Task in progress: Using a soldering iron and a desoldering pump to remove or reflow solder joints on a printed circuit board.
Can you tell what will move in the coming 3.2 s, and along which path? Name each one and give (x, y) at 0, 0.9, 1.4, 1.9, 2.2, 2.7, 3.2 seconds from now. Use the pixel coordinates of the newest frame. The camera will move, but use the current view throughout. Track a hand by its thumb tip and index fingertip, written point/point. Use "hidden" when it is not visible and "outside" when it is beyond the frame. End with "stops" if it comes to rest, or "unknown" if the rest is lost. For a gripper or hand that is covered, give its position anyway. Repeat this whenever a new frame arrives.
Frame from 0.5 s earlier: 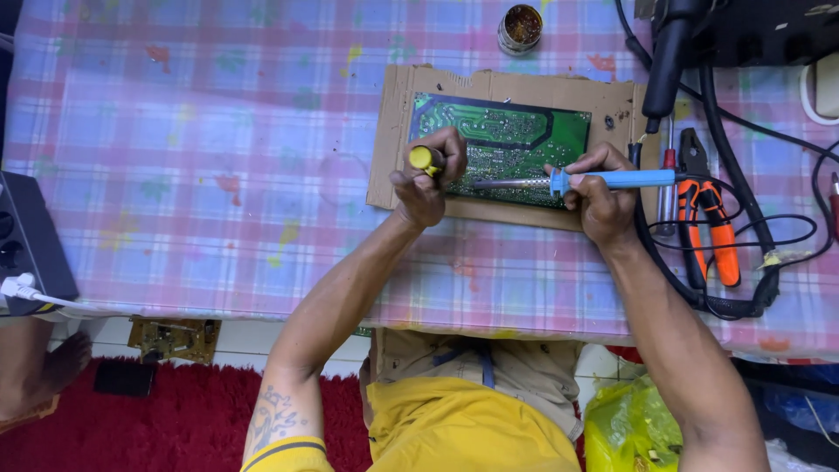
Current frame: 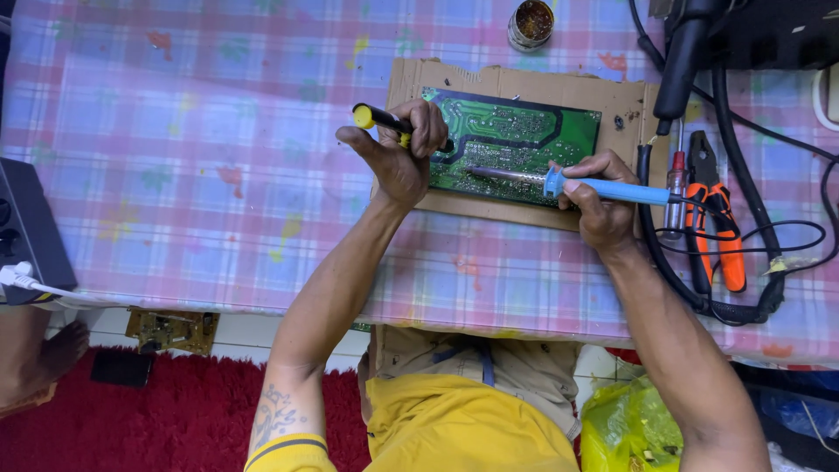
blue soldering iron: (574, 186) (558, 193) (558, 195) (557, 196) (557, 196) (587, 183) (532, 157)
black and yellow desoldering pump: (400, 127) (408, 127) (408, 128) (412, 129) (415, 128) (386, 110) (377, 63)
left hand: (334, 141)/(415, 153) (395, 114)/(421, 135) (392, 115)/(422, 137) (395, 116)/(425, 136) (395, 115)/(428, 137) (346, 118)/(405, 109) (391, 89)/(364, 39)
right hand: (564, 179)/(566, 174) (551, 185)/(557, 185) (551, 186)/(553, 186) (550, 187)/(555, 189) (550, 188)/(554, 190) (594, 177)/(591, 171) (502, 224)/(515, 165)

